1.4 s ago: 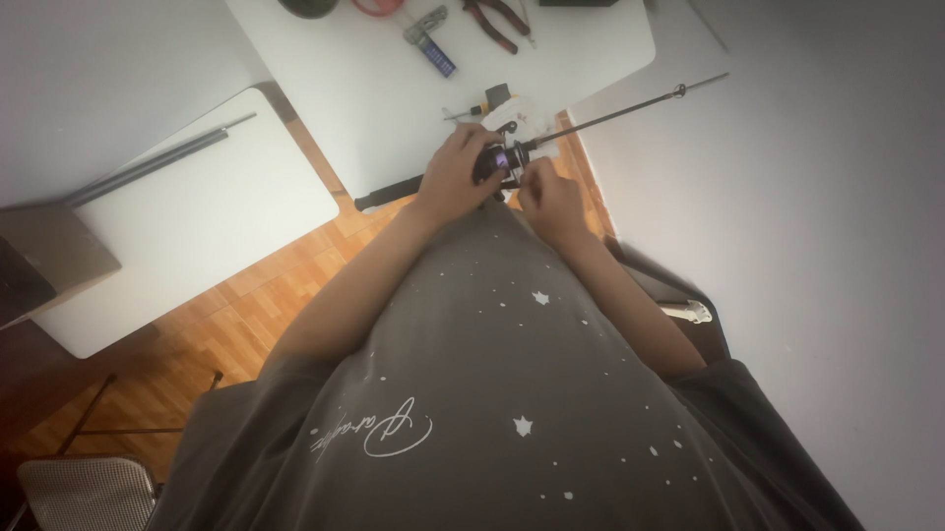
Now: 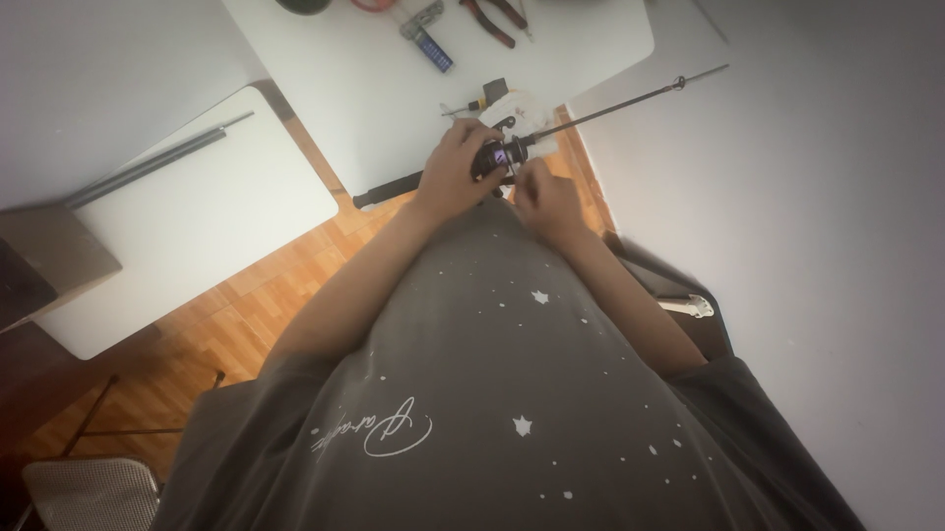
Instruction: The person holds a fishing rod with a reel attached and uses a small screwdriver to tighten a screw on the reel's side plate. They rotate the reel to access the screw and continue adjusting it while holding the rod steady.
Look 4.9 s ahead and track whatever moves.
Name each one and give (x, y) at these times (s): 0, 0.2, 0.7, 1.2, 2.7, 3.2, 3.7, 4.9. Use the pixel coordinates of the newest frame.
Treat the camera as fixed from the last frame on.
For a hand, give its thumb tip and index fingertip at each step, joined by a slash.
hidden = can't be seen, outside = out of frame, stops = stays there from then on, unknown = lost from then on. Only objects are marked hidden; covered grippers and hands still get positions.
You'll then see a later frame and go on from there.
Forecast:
right hand: (522, 183)/(527, 178) (525, 179)/(528, 173) (517, 186)/(521, 177) (523, 179)/(528, 172) (549, 159)/(538, 139) (545, 161)/(530, 150) (543, 160)/(524, 150) (545, 167)/(533, 165)

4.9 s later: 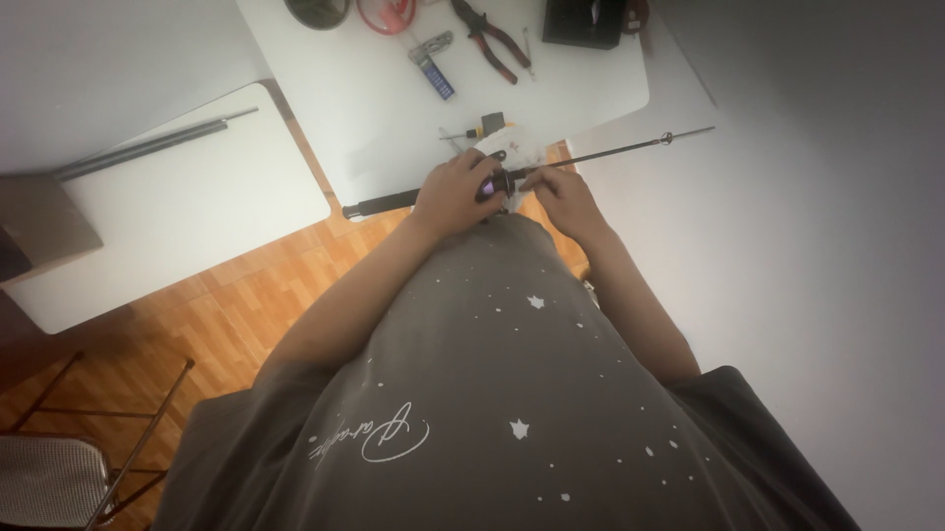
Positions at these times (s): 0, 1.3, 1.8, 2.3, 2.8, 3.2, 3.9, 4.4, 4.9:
black fishing rod with purple reel: (496, 183) (494, 183) (496, 184) (495, 186) (493, 189) (496, 189) (506, 187) (513, 190) (519, 197)
small thin screwdriver: (521, 181) (518, 175) (517, 176) (515, 172) (517, 178) (512, 180) (526, 174) (548, 147) (582, 87)
left hand: (498, 196)/(495, 171) (499, 199)/(496, 170) (499, 198)/(496, 171) (500, 202)/(499, 175) (504, 211)/(501, 173) (490, 213)/(497, 169) (479, 208)/(472, 178) (483, 186)/(479, 182) (487, 192)/(483, 183)
right hand: (539, 188)/(527, 186) (539, 176)/(529, 177) (536, 175)/(525, 177) (534, 168)/(522, 169) (535, 167)/(526, 168) (527, 173)/(518, 172) (538, 166)/(533, 170) (570, 141)/(559, 143) (596, 81)/(583, 77)

